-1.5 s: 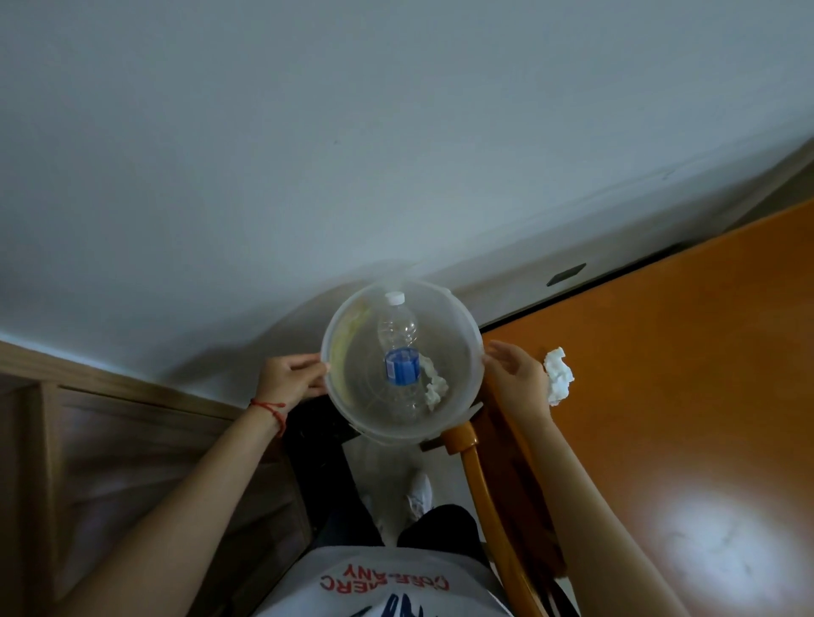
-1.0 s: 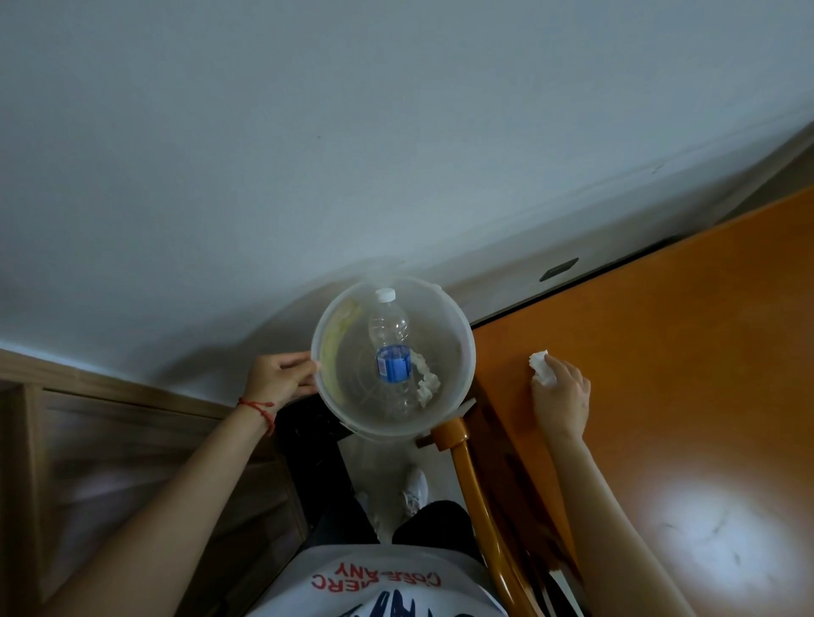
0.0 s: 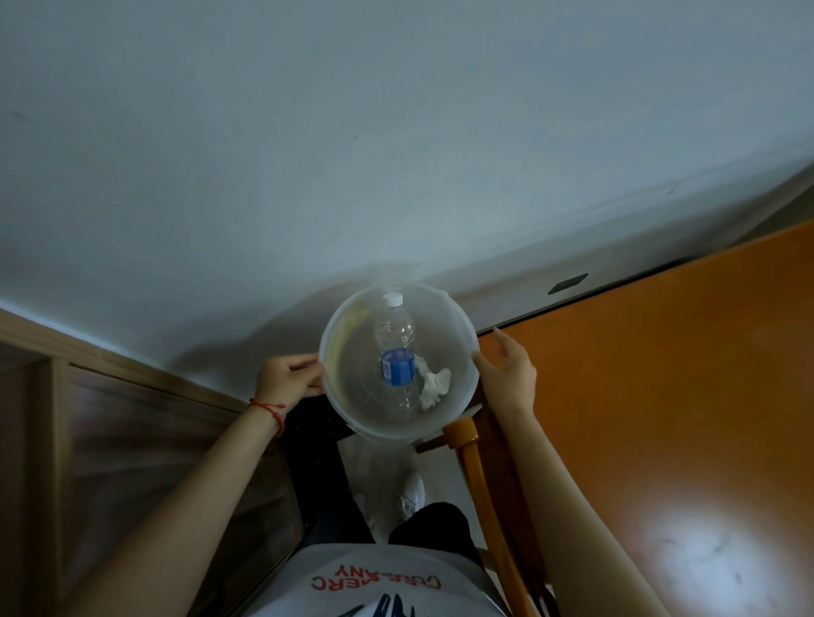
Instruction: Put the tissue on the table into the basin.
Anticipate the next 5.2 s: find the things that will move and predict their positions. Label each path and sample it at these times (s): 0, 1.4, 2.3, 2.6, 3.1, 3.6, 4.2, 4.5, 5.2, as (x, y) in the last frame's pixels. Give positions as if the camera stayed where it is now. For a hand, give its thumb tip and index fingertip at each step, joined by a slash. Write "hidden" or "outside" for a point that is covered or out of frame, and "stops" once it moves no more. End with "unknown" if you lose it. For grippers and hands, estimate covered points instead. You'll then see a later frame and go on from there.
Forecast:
translucent plastic basin: (399, 363) (301, 413) outside outside outside outside outside outside outside
crumpled white tissue: (436, 384) (354, 430) outside outside outside outside outside outside outside
left hand: (326, 366)/(319, 355) (193, 441)/(188, 422) outside outside outside outside outside outside outside
right hand: (474, 350)/(494, 328) (401, 373)/(404, 351) (459, 576)/(454, 527) outside outside outside outside outside outside

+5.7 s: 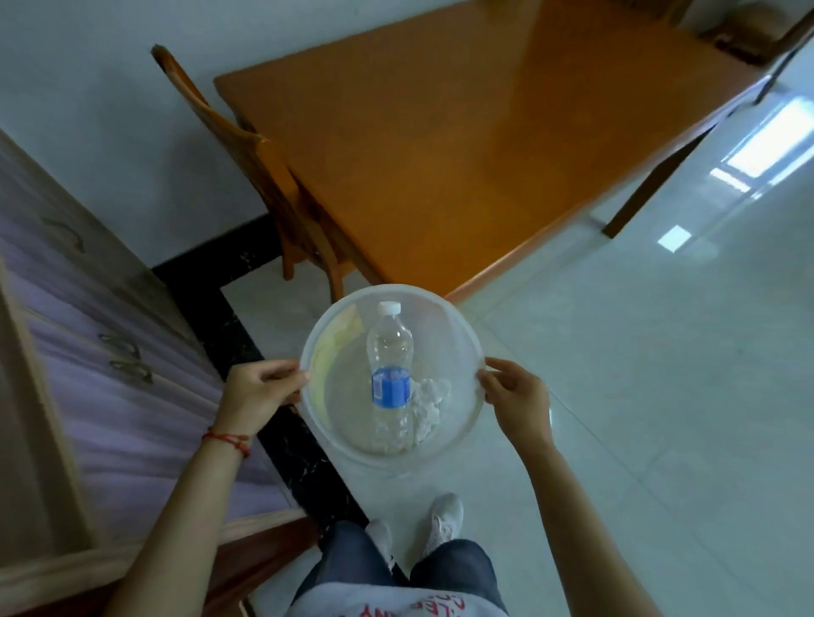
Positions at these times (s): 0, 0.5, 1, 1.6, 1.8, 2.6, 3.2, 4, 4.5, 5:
translucent plastic basin: (392, 377) (547, 406) (686, 419) (748, 301) (772, 258) outside outside (722, 202) (672, 230) (654, 239)
crumpled white tissue: (431, 396) (577, 438) (716, 460) (767, 327) (792, 281) outside outside (734, 208) (682, 236) (663, 245)
left hand: (310, 374)/(306, 361) (472, 374)/(463, 358) (609, 367)/(592, 351) (690, 257)/(672, 250) (716, 219)/(699, 214) (806, 129)/(788, 129) (787, 100)/(773, 102) (691, 190)/(682, 187) (648, 219)/(644, 217) (634, 229)/(628, 226)
right hand: (481, 374)/(480, 361) (640, 438)/(635, 421) (790, 476)/(787, 462) outside outside outside outside (759, 211)/(756, 214) (700, 241)/(698, 242) (678, 250)/(677, 252)

